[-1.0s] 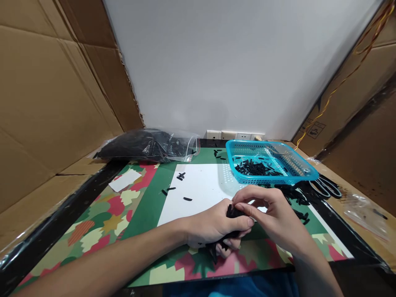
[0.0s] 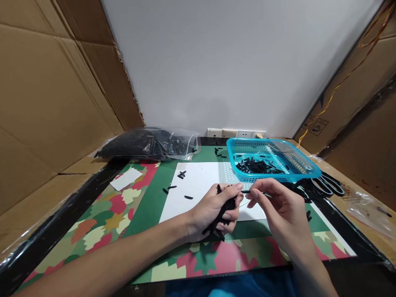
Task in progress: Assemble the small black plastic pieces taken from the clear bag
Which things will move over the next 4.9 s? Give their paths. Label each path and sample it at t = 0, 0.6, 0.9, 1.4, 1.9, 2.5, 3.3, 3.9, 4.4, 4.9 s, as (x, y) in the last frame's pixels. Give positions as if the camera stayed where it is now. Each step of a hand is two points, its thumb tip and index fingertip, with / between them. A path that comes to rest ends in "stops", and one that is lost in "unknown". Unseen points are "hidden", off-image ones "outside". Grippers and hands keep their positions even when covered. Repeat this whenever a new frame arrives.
bunch of small black plastic pieces: (221, 214) (221, 214) (220, 214) (220, 211) (220, 210) (212, 197) (210, 192) (213, 193) (221, 202) (222, 205)
left hand: (245, 182)/(237, 204) (245, 184)/(235, 204) (243, 184)/(235, 203) (242, 183)/(233, 203) (241, 183)/(233, 202) (228, 171)/(222, 186) (225, 168)/(220, 181) (228, 169)/(223, 183) (242, 178)/(233, 196) (247, 183)/(235, 201)
right hand: (252, 189)/(251, 196) (250, 191)/(247, 194) (249, 191)/(248, 196) (248, 190)/(246, 196) (249, 189)/(246, 197) (270, 162)/(266, 159) unknown

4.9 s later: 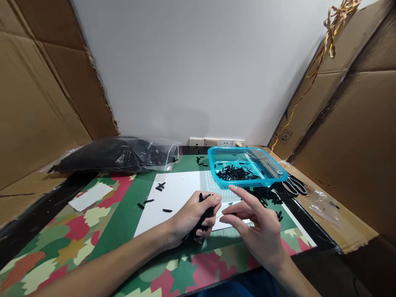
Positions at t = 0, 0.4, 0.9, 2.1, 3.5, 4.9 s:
bunch of small black plastic pieces: (202, 219) (185, 201) (192, 211) (193, 213) (197, 216) (196, 212)
small black plastic piece: hidden hidden (214, 184) (211, 187) (211, 196) hidden
left hand: (226, 193)/(215, 212) (206, 173)/(199, 190) (213, 182)/(207, 202) (213, 185)/(205, 203) (218, 195)/(204, 208) (214, 191)/(207, 205)
right hand: (226, 218)/(230, 190) (207, 182)/(202, 186) (221, 183)/(216, 177) (213, 190)/(213, 188) (211, 193)/(215, 199) (213, 190)/(217, 195)

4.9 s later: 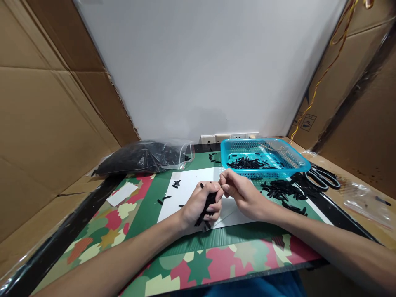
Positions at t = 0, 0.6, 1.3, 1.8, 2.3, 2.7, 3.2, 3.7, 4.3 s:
small black plastic piece: hidden hidden hidden hidden hidden hidden hidden (218, 194) (221, 187)
left hand: (223, 186)/(217, 200) (223, 187)/(215, 198) (226, 189)/(216, 201) (225, 187)/(216, 199) (223, 185)/(217, 199) (223, 183)/(219, 199) (218, 182)/(217, 193) (220, 184)/(217, 195) (219, 179)/(216, 198)
right hand: (222, 184)/(227, 190) (219, 187)/(223, 190) (222, 188)/(225, 192) (222, 187)/(224, 187) (254, 206)/(251, 206) (233, 189)/(237, 191) (219, 221)/(211, 225) (226, 196)/(222, 201) (227, 189)/(225, 179)

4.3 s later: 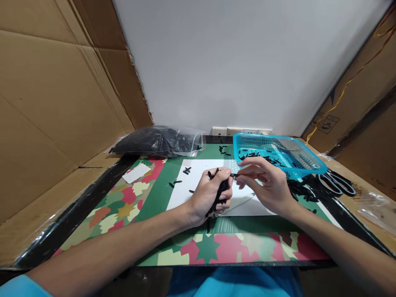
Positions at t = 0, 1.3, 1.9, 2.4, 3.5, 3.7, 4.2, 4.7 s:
bunch of small black plastic pieces: (218, 194) (217, 191) (218, 191) (216, 189) (214, 183) stops
small black plastic piece: (209, 225) (209, 225) (209, 225) (209, 225) (214, 216) (218, 220) (218, 221) (231, 182)
left hand: (233, 167)/(228, 185) (234, 167)/(227, 184) (233, 167)/(227, 183) (231, 165)/(225, 181) (225, 165)/(222, 176) (225, 168)/(222, 176) stops
right hand: (239, 178)/(239, 168) (239, 178)/(236, 180) (239, 177)/(236, 181) (253, 159)/(251, 167) (219, 215)/(219, 222) (224, 218)/(221, 220) (223, 224)/(221, 225) (234, 183)/(232, 185)

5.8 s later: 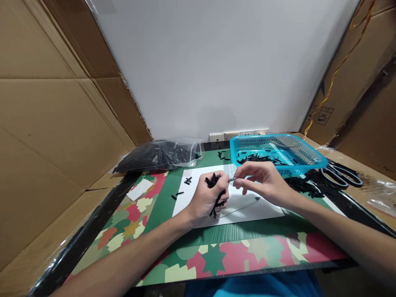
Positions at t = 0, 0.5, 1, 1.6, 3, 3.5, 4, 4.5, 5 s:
small black plastic piece: (232, 179) (231, 179) (232, 177) (231, 178) (239, 163) hidden hidden hidden hidden
right hand: (234, 184)/(233, 181) (235, 182)/(235, 182) (236, 178)/(236, 180) (235, 178)/(237, 186) (246, 166)/(243, 165) (228, 206)/(227, 198) (231, 208)/(222, 211) (236, 174)/(238, 178) (235, 179)/(237, 182)

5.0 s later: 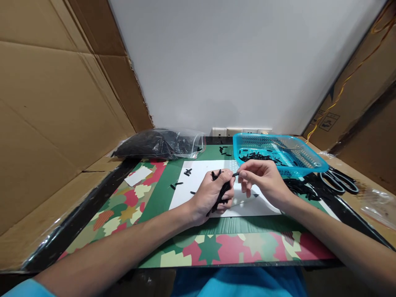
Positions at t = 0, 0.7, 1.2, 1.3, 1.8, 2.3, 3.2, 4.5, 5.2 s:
right hand: (238, 173)/(238, 176) (240, 176)/(239, 176) (241, 171)/(240, 183) (241, 172)/(240, 184) (238, 179)/(239, 181) (238, 178)/(240, 178) (240, 174)/(238, 174) (243, 170)/(243, 172) (223, 201)/(219, 200)

